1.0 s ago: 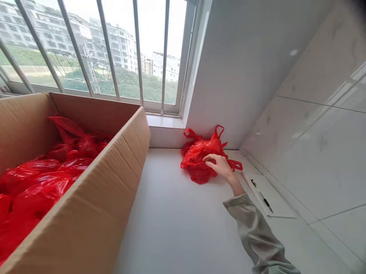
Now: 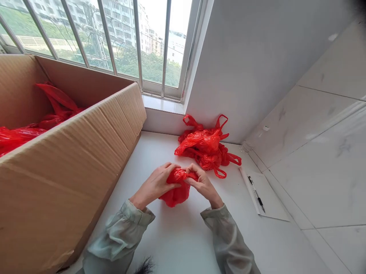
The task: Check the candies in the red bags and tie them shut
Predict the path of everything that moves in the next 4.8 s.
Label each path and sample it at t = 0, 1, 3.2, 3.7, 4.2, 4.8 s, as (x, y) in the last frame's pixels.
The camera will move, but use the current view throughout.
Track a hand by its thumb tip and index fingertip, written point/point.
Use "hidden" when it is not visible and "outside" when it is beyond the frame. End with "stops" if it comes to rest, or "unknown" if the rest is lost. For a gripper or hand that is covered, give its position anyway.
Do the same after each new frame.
left hand: (181, 182)/(184, 170) (144, 178)/(152, 178) (160, 189)/(168, 194) (149, 203)/(164, 184) (144, 192)/(160, 174) (166, 183)/(173, 182)
right hand: (184, 179)/(189, 178) (199, 178)/(197, 180) (179, 211)/(180, 189) (201, 189)/(198, 168) (196, 202)/(190, 178) (183, 196)/(177, 184)

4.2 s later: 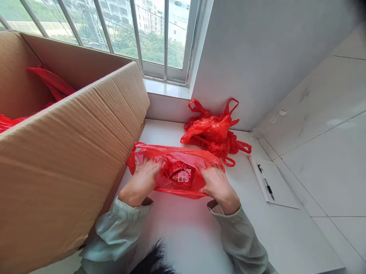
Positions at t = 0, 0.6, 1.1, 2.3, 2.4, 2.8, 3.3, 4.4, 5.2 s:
red candy packet with black label: hidden hidden (180, 169) (183, 170) (183, 169) (185, 170) (186, 170) (190, 166) (192, 166)
left hand: (150, 179)/(165, 162) (171, 170)/(178, 169) (170, 173)/(182, 166) (180, 173)/(171, 173) (182, 173)/(171, 172) (185, 177)/(173, 174) (186, 174)/(174, 176) (192, 167)/(184, 172) (193, 167)/(188, 172)
right hand: (202, 188)/(195, 166) (189, 183)/(182, 171) (197, 178)/(185, 176) (184, 165)/(188, 169) (186, 164)/(187, 168) (185, 166)/(195, 170) (185, 162)/(194, 170) (191, 157)/(193, 164) (194, 154)/(198, 165)

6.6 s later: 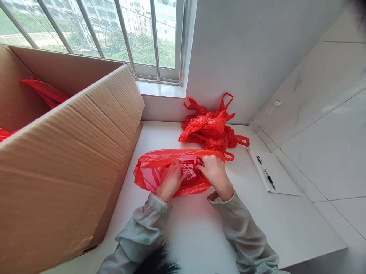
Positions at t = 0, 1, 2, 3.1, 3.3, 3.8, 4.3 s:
red candy packet with black label: (198, 164) (202, 165) (196, 172) stops
red candy packet with cartoon print: (187, 170) (181, 169) (189, 152) (198, 169) (198, 172) (197, 171) (182, 174)
small red candy with white label: hidden hidden (179, 175) (180, 169) (181, 169) (176, 160) (179, 161)
left hand: (185, 172)/(181, 169) (177, 166)/(184, 158) (188, 165)/(185, 152) (179, 170)/(180, 171) (179, 173)/(180, 172) (175, 165)/(176, 166) unknown
right hand: (198, 166)/(200, 166) (202, 167)/(203, 168) (194, 158)/(192, 150) (201, 165)/(202, 166) (202, 168)/(203, 171) (199, 162)/(199, 165) (194, 172)/(191, 176)

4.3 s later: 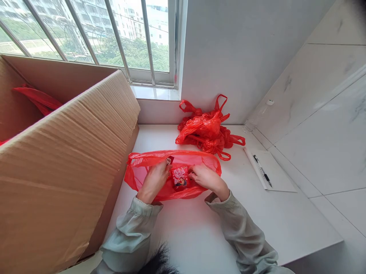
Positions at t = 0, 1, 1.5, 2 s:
right hand: (191, 174)/(189, 178) (192, 163)/(188, 163) (201, 165)/(195, 163) (213, 158)/(207, 157)

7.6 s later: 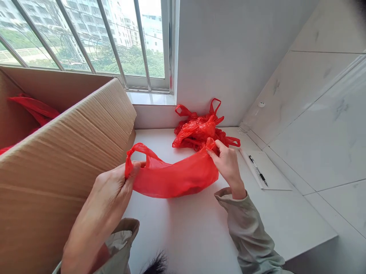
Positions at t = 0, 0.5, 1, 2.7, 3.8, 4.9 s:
red plastic bag of candies: (174, 177) (174, 178) (183, 184) (182, 196) (188, 193) (191, 198)
right hand: (206, 149)/(211, 153) (207, 152)/(210, 155) (204, 154)/(204, 153) (202, 168)/(198, 169) (185, 185)/(177, 169) (194, 185)/(187, 182)

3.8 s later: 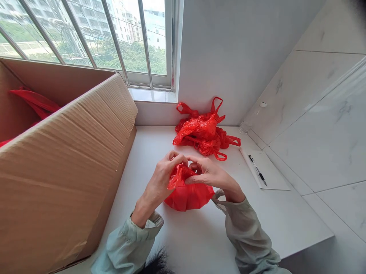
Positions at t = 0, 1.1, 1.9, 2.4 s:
red plastic bag of candies: (188, 190) (191, 195) (186, 192) (179, 192)
left hand: (183, 174)/(187, 171) (189, 176)/(185, 175) (183, 166)/(186, 175) (164, 174)/(172, 159)
right hand: (185, 182)/(178, 166) (193, 182)/(187, 179) (191, 176)/(196, 176) (206, 173)/(210, 175)

